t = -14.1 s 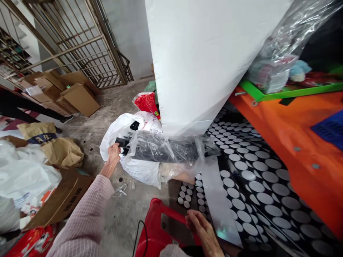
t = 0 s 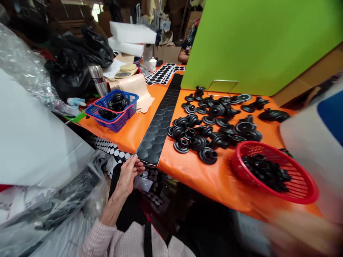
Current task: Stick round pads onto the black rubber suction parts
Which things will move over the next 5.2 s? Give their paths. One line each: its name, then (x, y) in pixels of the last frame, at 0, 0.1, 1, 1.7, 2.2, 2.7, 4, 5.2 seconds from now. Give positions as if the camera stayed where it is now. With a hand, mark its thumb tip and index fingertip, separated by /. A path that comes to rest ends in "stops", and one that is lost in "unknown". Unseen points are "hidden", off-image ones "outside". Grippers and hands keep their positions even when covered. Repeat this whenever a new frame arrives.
black rubber suction part: (182, 146) (182, 146) (182, 146) (182, 146) (182, 146) (182, 146) (187, 170) (181, 170)
round black pad: hidden hidden hidden (148, 156) (161, 162) (198, 173) (187, 172) (181, 170)
left hand: (137, 156)/(138, 161) (138, 154)/(137, 161) (139, 157)/(141, 160) (141, 158)/(143, 159) (134, 156)/(130, 159) (184, 150)/(180, 146) (189, 175)/(189, 160) (186, 170)/(181, 162)

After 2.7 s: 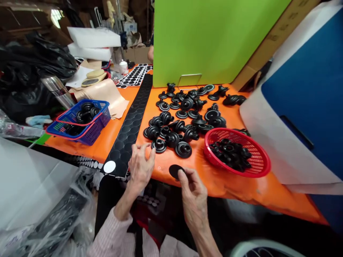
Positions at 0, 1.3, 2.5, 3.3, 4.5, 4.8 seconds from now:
black rubber suction part: (159, 146) (164, 171) (160, 172) (158, 146) stops
round black pad: (176, 171) (166, 172) (161, 172) (158, 145) stops
round black pad: (121, 170) (121, 170) (121, 170) (121, 170) (156, 177) (201, 179)
left hand: (158, 152)/(155, 148) (162, 178)/(163, 162) (160, 173)/(157, 165) (113, 171)/(107, 174) (156, 175)/(155, 184) (187, 155)/(183, 146)
right hand: (177, 172)/(175, 175) (173, 172)/(171, 176) (166, 174)/(164, 175) (159, 152)/(163, 149) (160, 185)/(160, 180) (208, 184)/(207, 187)

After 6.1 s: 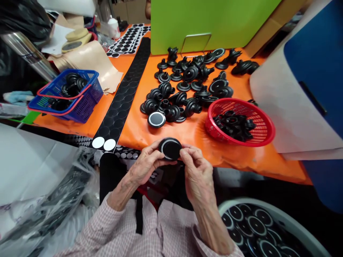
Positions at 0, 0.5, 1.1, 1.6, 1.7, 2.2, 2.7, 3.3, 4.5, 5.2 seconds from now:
long black strip of round pads: (127, 91) (127, 91) (127, 91) (127, 91) (127, 91) (122, 87) (123, 85) (124, 85) (127, 96) (127, 96)
black rubber suction part: (170, 149) (169, 150) (166, 150) (163, 150) (169, 146) (188, 121) stops
black rubber suction part: hidden hidden hidden hidden hidden hidden hidden hidden (170, 100) (163, 147)
round black pad: (171, 150) (170, 151) (166, 150) (162, 150) (168, 145) hidden hidden hidden hidden hidden
round black pad: hidden hidden hidden hidden hidden hidden (110, 133) (118, 127) (190, 154) (186, 157)
left hand: (169, 154)/(175, 141) (168, 154)/(174, 144) (168, 150)/(169, 142) (164, 149)/(165, 143) (155, 152)/(158, 152) (99, 135)/(97, 135) (107, 141)/(104, 137) (104, 141)/(100, 138) (179, 106)/(174, 95) (162, 147)/(159, 141)
right hand: (182, 150)/(178, 154) (179, 150)/(176, 154) (176, 151)/(174, 154) (170, 149)/(171, 148) (175, 141)/(177, 143) (122, 138)/(115, 132) (112, 132)/(112, 131) (124, 126)/(121, 129) (198, 152)/(194, 154) (194, 157)/(195, 157)

